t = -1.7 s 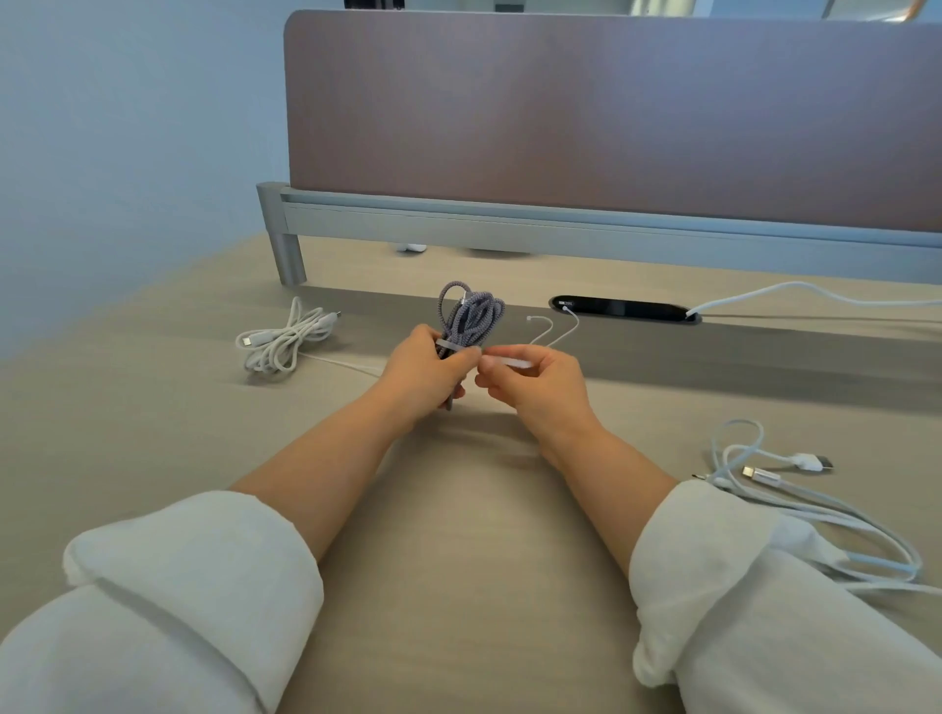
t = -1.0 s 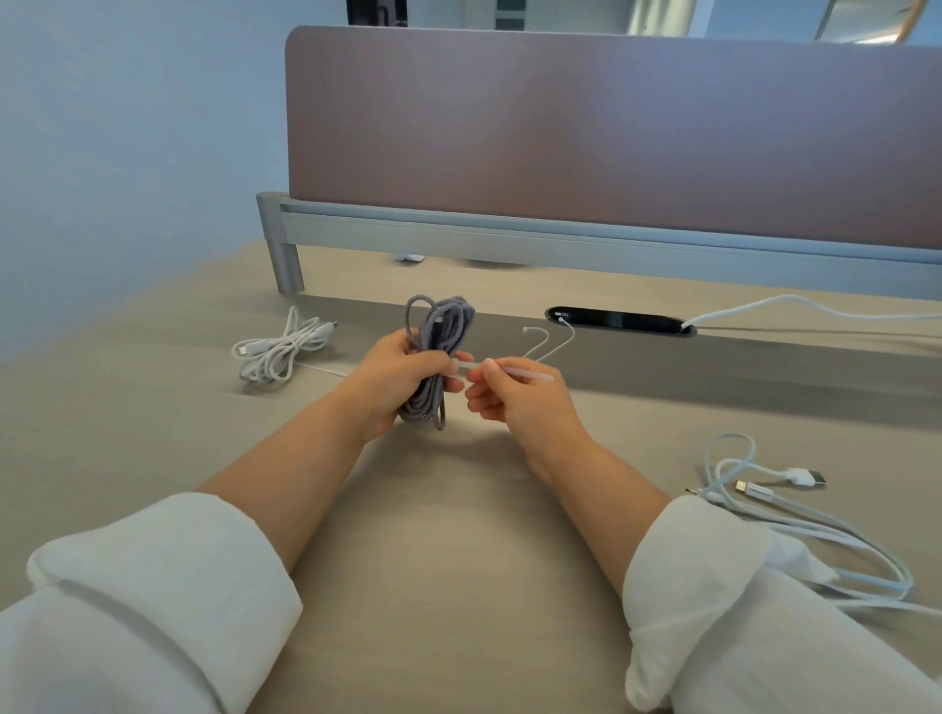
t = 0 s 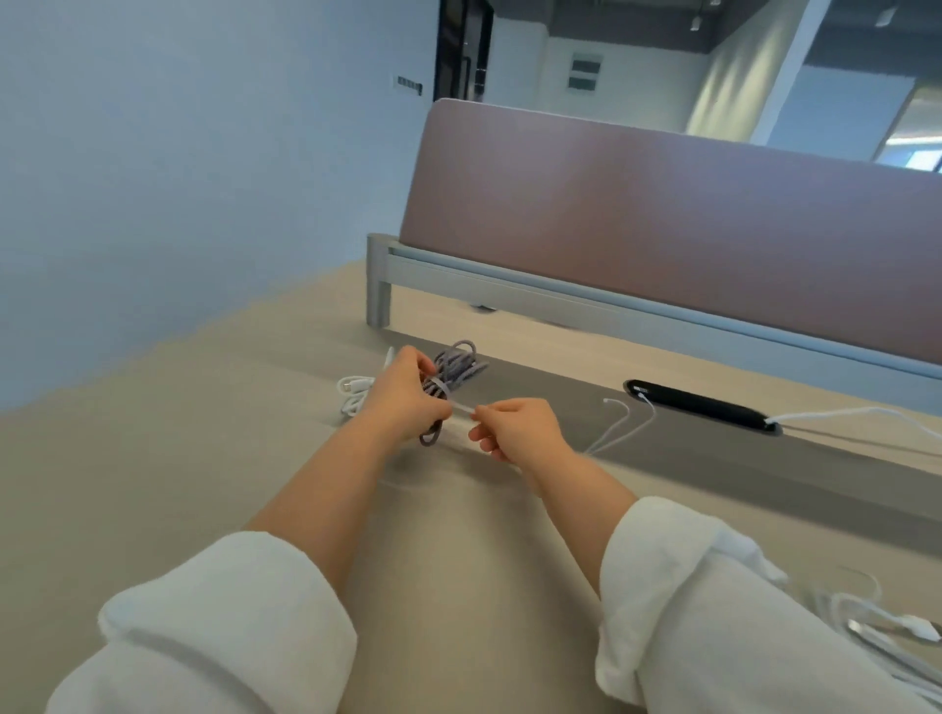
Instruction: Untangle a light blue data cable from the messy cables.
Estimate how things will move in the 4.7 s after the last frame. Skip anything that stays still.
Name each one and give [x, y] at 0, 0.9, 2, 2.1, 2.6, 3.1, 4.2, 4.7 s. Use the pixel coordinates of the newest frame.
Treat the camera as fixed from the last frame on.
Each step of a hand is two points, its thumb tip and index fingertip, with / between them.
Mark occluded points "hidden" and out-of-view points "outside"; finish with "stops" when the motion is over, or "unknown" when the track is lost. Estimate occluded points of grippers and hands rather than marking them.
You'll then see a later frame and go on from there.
gray data cable: [447, 377] [424, 393] stops
light blue data cable: [876, 636] outside [649, 552] [659, 536] [643, 516] [638, 524] [640, 626] [620, 477]
white cable tie: [458, 405] [454, 424] stops
left hand: [446, 405]/[432, 369] [655, 582]/[643, 579] [755, 639]/[757, 640] [744, 658]/[739, 627] [756, 645]/[714, 684] [641, 509]/[709, 626] [798, 626]/[820, 650] [643, 495]/[627, 513]
right hand: [482, 412]/[470, 423] [706, 461]/[701, 470] [759, 670]/[766, 696] [796, 655]/[813, 701] [799, 702]/[787, 686] [808, 682]/[786, 626] [789, 706]/[797, 598] [896, 631]/[873, 617]

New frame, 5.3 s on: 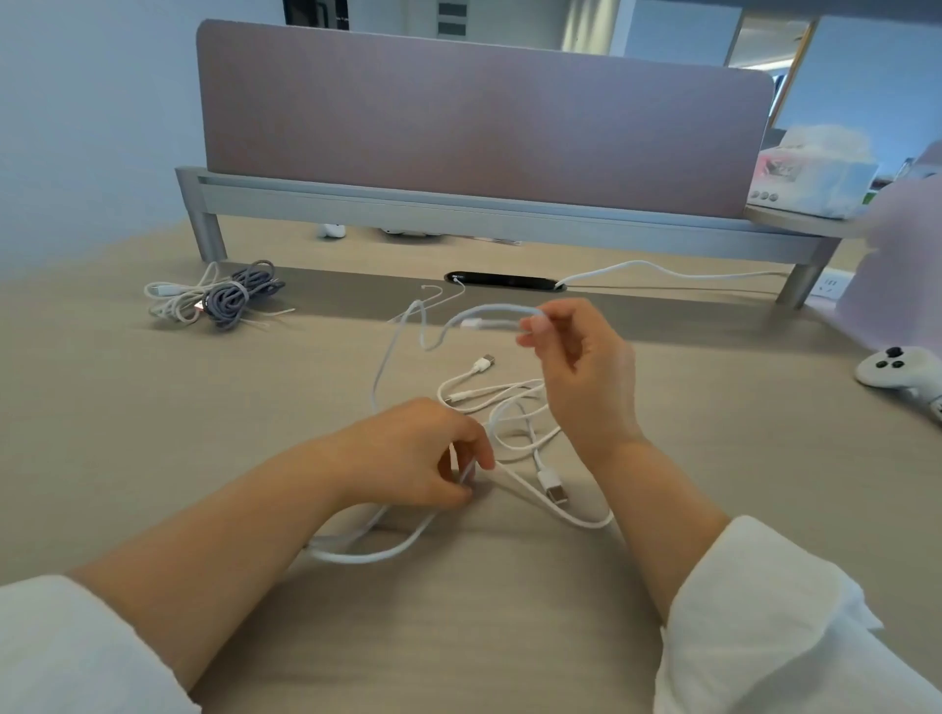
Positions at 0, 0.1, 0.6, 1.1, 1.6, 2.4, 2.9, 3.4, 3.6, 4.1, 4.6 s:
light blue data cable: [412, 324] [385, 369] [396, 358] [402, 349] [458, 348] [508, 420] [497, 410] [511, 370] [550, 356] [537, 367] [515, 351]
white data cable: [515, 434] [515, 434] [509, 432] [494, 446] stops
left hand: [472, 489]/[493, 467] [462, 441]/[489, 435] [370, 293]/[388, 280] [412, 307]/[421, 287] [448, 354]/[452, 362] [458, 442]/[466, 433] [461, 374]/[443, 373] [439, 369]/[436, 338] [429, 350]/[422, 352] [463, 377]/[467, 367] [454, 370]/[456, 381]
right hand: [536, 312]/[528, 314] [504, 359]/[493, 342] [539, 409]/[508, 385] [487, 349]/[518, 312] [495, 324]/[461, 321] [550, 304]/[548, 355] [460, 350]/[457, 424] [481, 350]/[502, 391] [506, 352]/[543, 363] [527, 330]/[504, 362] [455, 386]/[472, 343]

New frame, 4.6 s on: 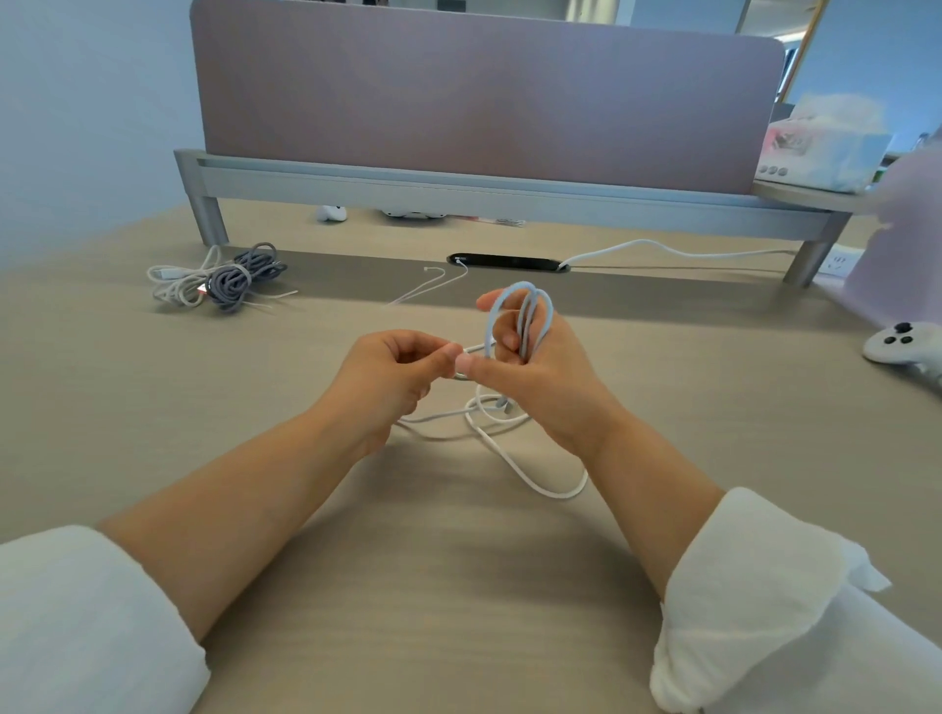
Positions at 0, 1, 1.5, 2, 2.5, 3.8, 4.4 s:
light blue data cable: [518, 327] [486, 356] [493, 356] [484, 377] [474, 364] [553, 320] [535, 330]
left hand: [457, 347]/[459, 357] [409, 279]/[416, 265] [386, 279]/[414, 253] [405, 293]/[437, 284] [412, 288]/[442, 274] [457, 332]/[451, 324] [485, 422]/[508, 406]
right hand: [458, 362]/[475, 319] [469, 345]/[447, 381] [478, 328]/[482, 386] [455, 354]/[470, 411] [457, 338]/[474, 381] [512, 297]/[541, 337] [486, 316]/[504, 352]

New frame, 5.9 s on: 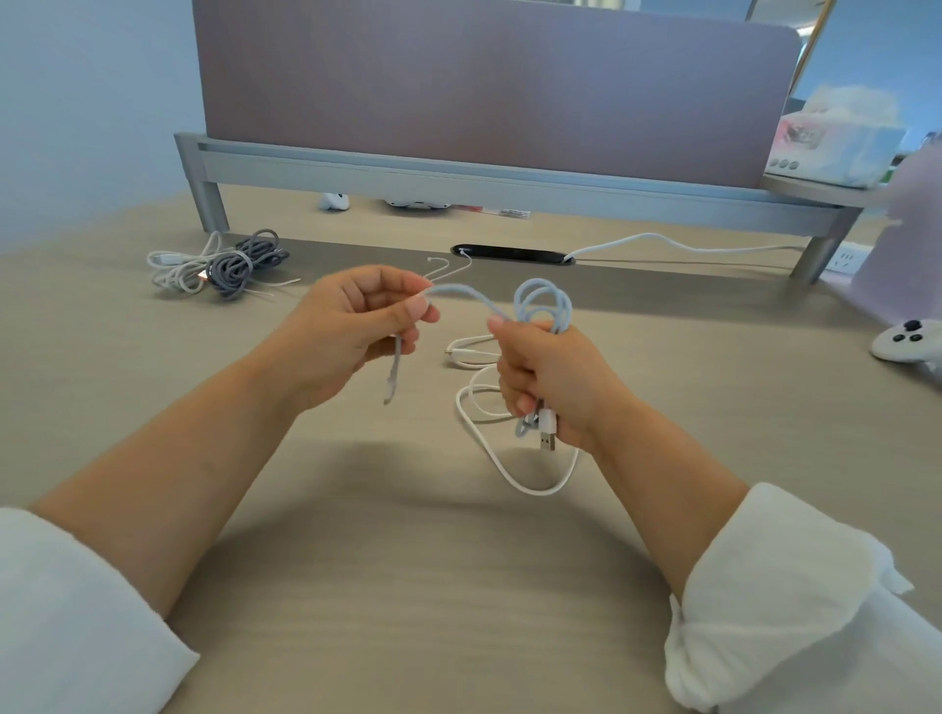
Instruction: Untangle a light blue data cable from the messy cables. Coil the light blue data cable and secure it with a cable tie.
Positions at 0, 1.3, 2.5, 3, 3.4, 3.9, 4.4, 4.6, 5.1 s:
light blue data cable: [537, 317] [462, 317] [355, 242] [367, 251] [371, 254] [379, 254] [378, 235] [382, 252] [354, 242]
white cable tie: [452, 271] [452, 271] [452, 271] [444, 259] [429, 268] [433, 289] [362, 253] [352, 258] [372, 272]
left hand: [426, 307]/[432, 295] [469, 305]/[485, 362] [354, 260]/[357, 281] [366, 268]/[367, 290] [366, 271]/[367, 294] [374, 272]/[375, 295] [374, 251]/[388, 276] [379, 268]/[387, 292] [341, 255]/[354, 247]
right hand: [486, 323]/[531, 355] [432, 265]/[384, 283] [394, 254]/[391, 274] [393, 298]/[386, 303] [417, 294]/[427, 302] [452, 298]/[456, 294] [398, 260]/[389, 275] [379, 272]/[368, 279] [387, 276]/[386, 268]

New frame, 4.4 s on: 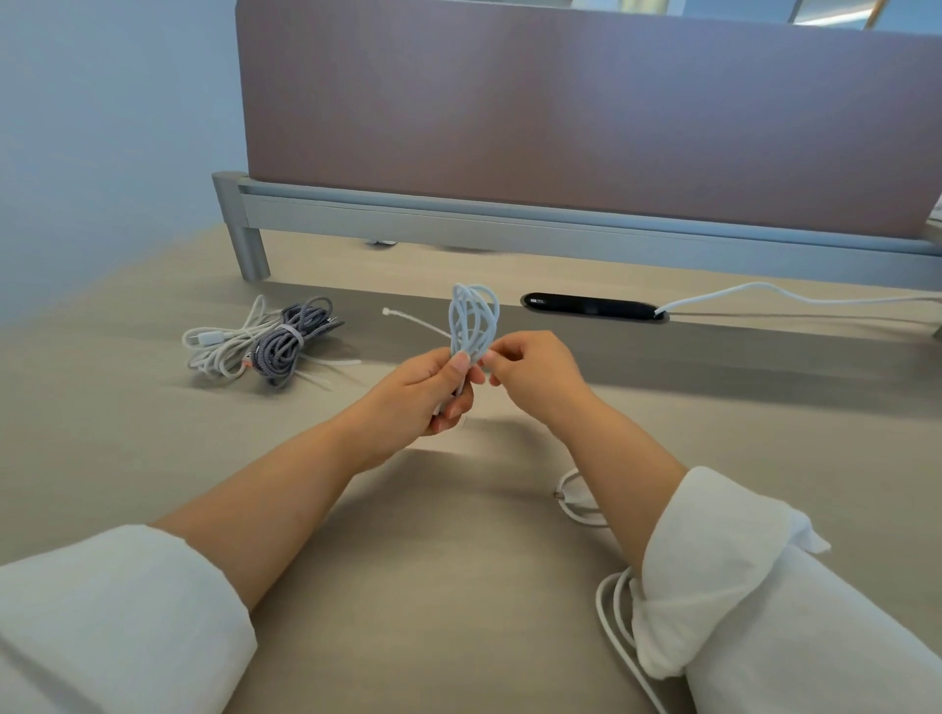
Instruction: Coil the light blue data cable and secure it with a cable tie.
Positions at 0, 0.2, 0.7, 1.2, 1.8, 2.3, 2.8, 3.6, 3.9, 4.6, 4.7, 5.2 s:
light blue data cable: [471, 330] [474, 348] [432, 327] [458, 344] [458, 347] [445, 340] [416, 334] [421, 338] [408, 334] [415, 336] stops
white cable tie: [434, 328] [426, 342] [449, 356] [453, 379] [456, 380] [459, 376] [462, 381] [442, 377] [446, 379] [442, 372] [443, 373] [445, 379]
left hand: [464, 349]/[482, 384] [469, 369]/[479, 400] [418, 345]/[431, 332] [428, 352]/[433, 322] [430, 351]/[433, 326] [461, 376]/[452, 390] [438, 365]/[439, 375] [444, 382]/[439, 387] [433, 380]/[430, 381] [443, 384]/[435, 383] stops
right hand: [484, 345]/[473, 365] [465, 367]/[453, 380] [473, 371]/[475, 365] [444, 371]/[438, 379] [442, 378]/[441, 385] [460, 384]/[462, 388] [497, 390]/[451, 379] [474, 344]/[454, 364] [453, 389]/[451, 385] [447, 393]/[448, 385] [446, 390]/[453, 385] [456, 384]/[452, 380]

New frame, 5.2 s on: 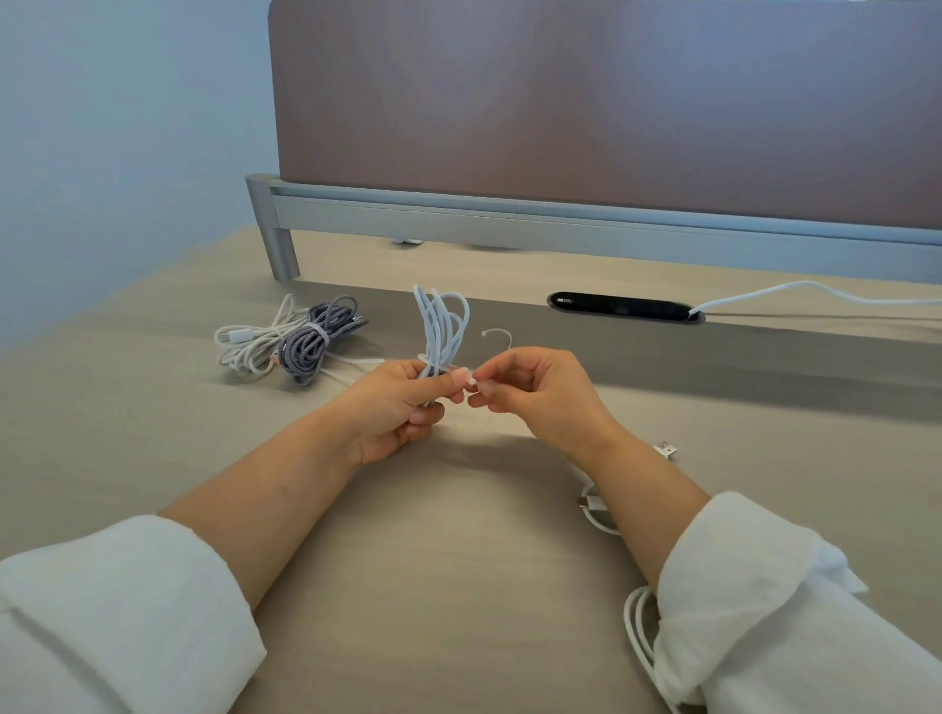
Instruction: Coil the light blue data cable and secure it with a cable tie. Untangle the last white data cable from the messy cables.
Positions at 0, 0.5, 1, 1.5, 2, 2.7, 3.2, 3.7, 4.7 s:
light blue data cable: [440, 336] [444, 337] [448, 335] [408, 313] [417, 315] [375, 312] [369, 329] [366, 371] [366, 371]
white data cable: [633, 596] [633, 596] [633, 596] [633, 596] [633, 596] [633, 596] [633, 596] [683, 624] [657, 640]
white cable tie: [468, 380] [469, 375] [466, 377] [446, 364] [443, 363] [392, 357] [417, 399] stops
left hand: [465, 378]/[462, 384] [469, 380]/[465, 388] [470, 377]/[461, 390] [404, 331]/[391, 353] [404, 333]/[388, 343] [349, 353]/[346, 333] [373, 379]/[368, 350] [603, 527]/[624, 495] [461, 437]/[488, 406]
right hand: [479, 385]/[475, 381] [474, 383]/[478, 374] [469, 379]/[470, 379] [484, 365]/[488, 365] [481, 376]/[485, 393] [442, 352]/[448, 369] [476, 349]/[462, 352] [640, 501]/[640, 483] [660, 548]/[750, 603]

